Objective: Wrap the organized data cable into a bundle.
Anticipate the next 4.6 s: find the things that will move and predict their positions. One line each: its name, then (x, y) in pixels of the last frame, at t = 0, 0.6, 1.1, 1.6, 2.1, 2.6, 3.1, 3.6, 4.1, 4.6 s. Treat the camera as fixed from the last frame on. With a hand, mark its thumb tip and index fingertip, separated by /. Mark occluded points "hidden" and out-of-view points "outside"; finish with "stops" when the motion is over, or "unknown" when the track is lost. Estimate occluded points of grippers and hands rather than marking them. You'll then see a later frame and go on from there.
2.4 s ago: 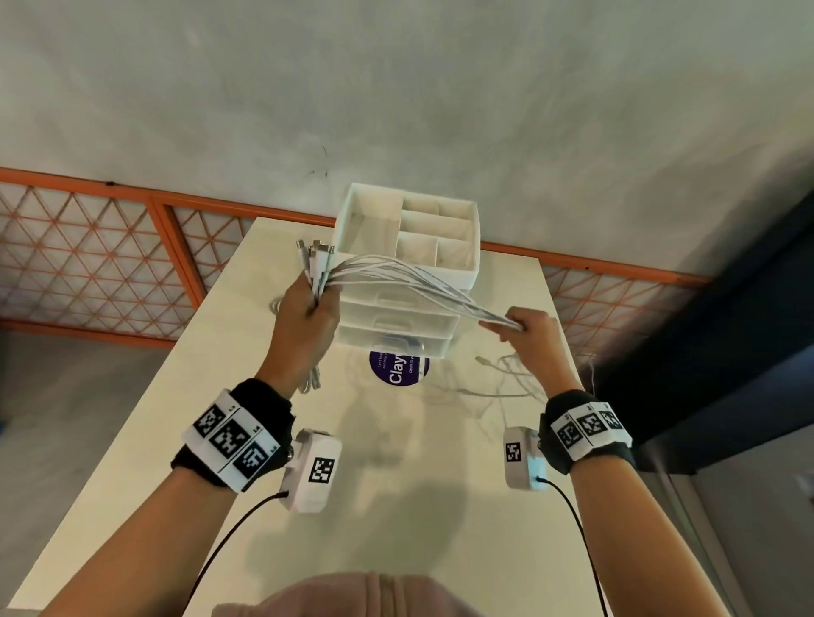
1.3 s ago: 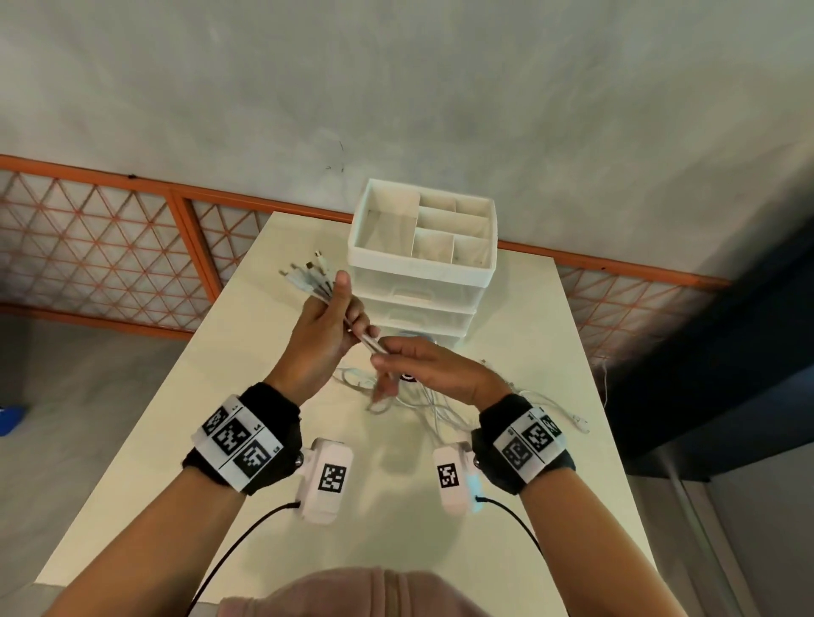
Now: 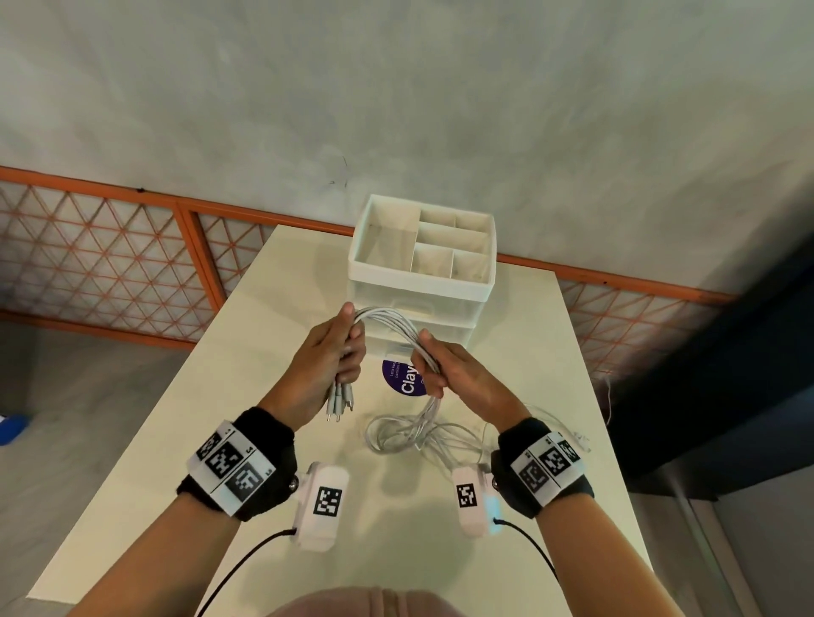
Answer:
bunch of white data cables: (402, 323) (402, 378) (390, 353) (358, 347) (360, 362) (393, 341) (400, 345) (405, 360) (426, 362) (400, 334)
left hand: (353, 300)/(352, 339) (401, 338)/(404, 355) (375, 302)/(380, 328) (335, 280)/(348, 306) (319, 277)/(323, 308) (405, 299)/(399, 328) (418, 310)/(423, 341) (403, 304)/(437, 356) (447, 361)/(427, 392) (410, 328)/(390, 367)
right hand: (421, 327)/(421, 372) (401, 318)/(413, 311) (396, 326)/(383, 373) (373, 363)/(365, 390) (425, 385)/(416, 407) (412, 331)/(419, 321) (405, 335)/(422, 320) (424, 316)/(434, 345) (421, 317)/(444, 307) (460, 308)/(452, 355)

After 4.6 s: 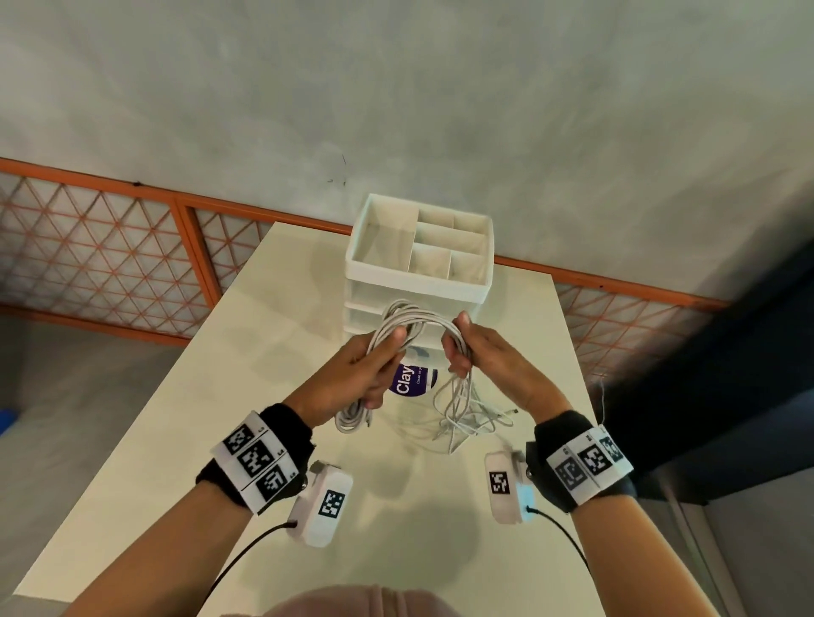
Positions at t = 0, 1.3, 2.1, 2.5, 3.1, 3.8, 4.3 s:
bunch of white data cables: (397, 333) (375, 338) (356, 332) (335, 332) (401, 339) (394, 346) (396, 360)
left hand: (406, 328)/(386, 367) (404, 311)/(402, 340) (357, 267)/(365, 292) (327, 268)/(327, 290) (425, 309)/(437, 336) (426, 326)/(412, 351) (387, 294)/(421, 367)
right hand: (457, 309)/(448, 356) (424, 316)/(406, 374) (366, 395)/(356, 338) (422, 396)/(404, 363) (422, 346)/(420, 336) (441, 352)/(462, 358) (416, 293)/(447, 324)

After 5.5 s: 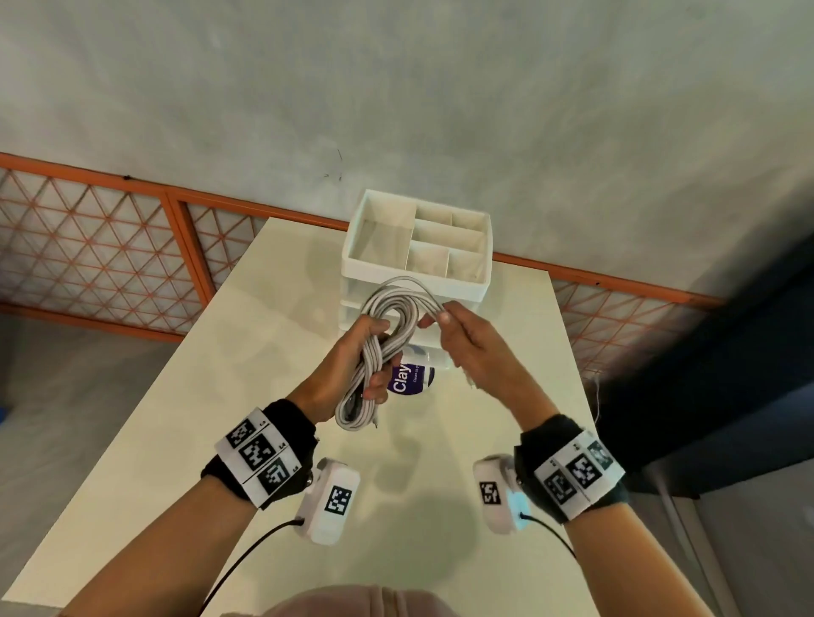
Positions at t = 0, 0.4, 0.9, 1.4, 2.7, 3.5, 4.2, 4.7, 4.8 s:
bunch of white data cables: (380, 346) (378, 340) (382, 336) (389, 344) (403, 359) (397, 386) (404, 393) (410, 401) (411, 403)
left hand: (389, 324)/(395, 362) (383, 313)/(391, 352) (380, 301)/(394, 348) (400, 317)/(410, 341) (427, 342)/(430, 350) (395, 292)/(398, 327) (390, 284)/(393, 338) (400, 290)/(395, 339) (401, 292)/(397, 341)
right hand: (442, 311)/(428, 324) (444, 308)/(429, 282) (429, 319)/(426, 328) (413, 339)/(418, 339) (377, 391)/(375, 369) (365, 409)/(388, 426) (377, 407)/(382, 407) (387, 417)/(404, 416) (388, 429)/(401, 421)

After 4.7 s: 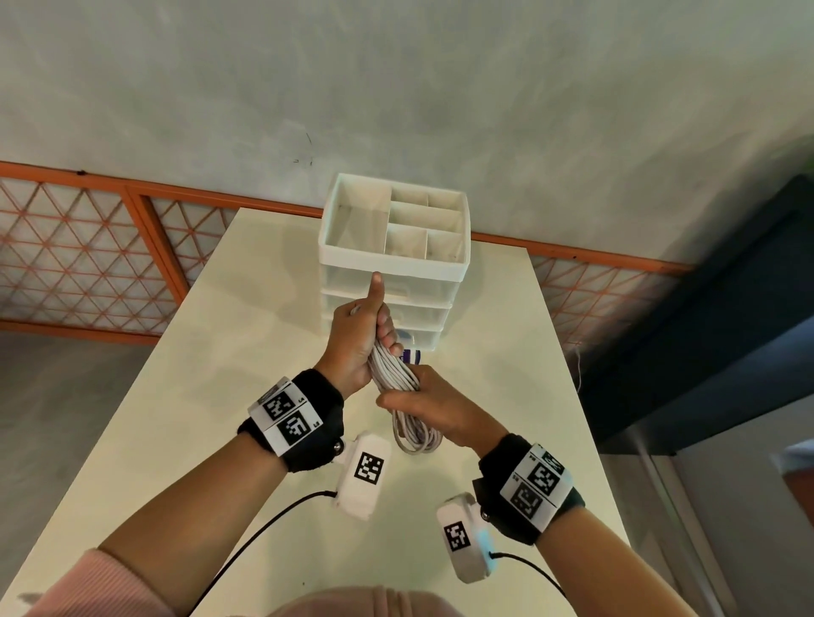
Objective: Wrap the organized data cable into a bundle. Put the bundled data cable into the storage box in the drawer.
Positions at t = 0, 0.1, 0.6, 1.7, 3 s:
bunch of white data cables: (397, 384) (398, 386) (400, 381) (448, 373) (402, 328)
clear plastic drawer: (410, 338) (410, 338) (410, 338) (410, 338) (369, 328)
left hand: (380, 274)/(378, 323) (381, 276)/(380, 326) (373, 264)/(372, 317) (378, 296)/(395, 313) (372, 343)/(382, 358)
right hand: (376, 402)/(393, 400) (377, 414)/(389, 404) (375, 402)/(392, 395) (427, 371)/(434, 388) (375, 325)/(383, 334)

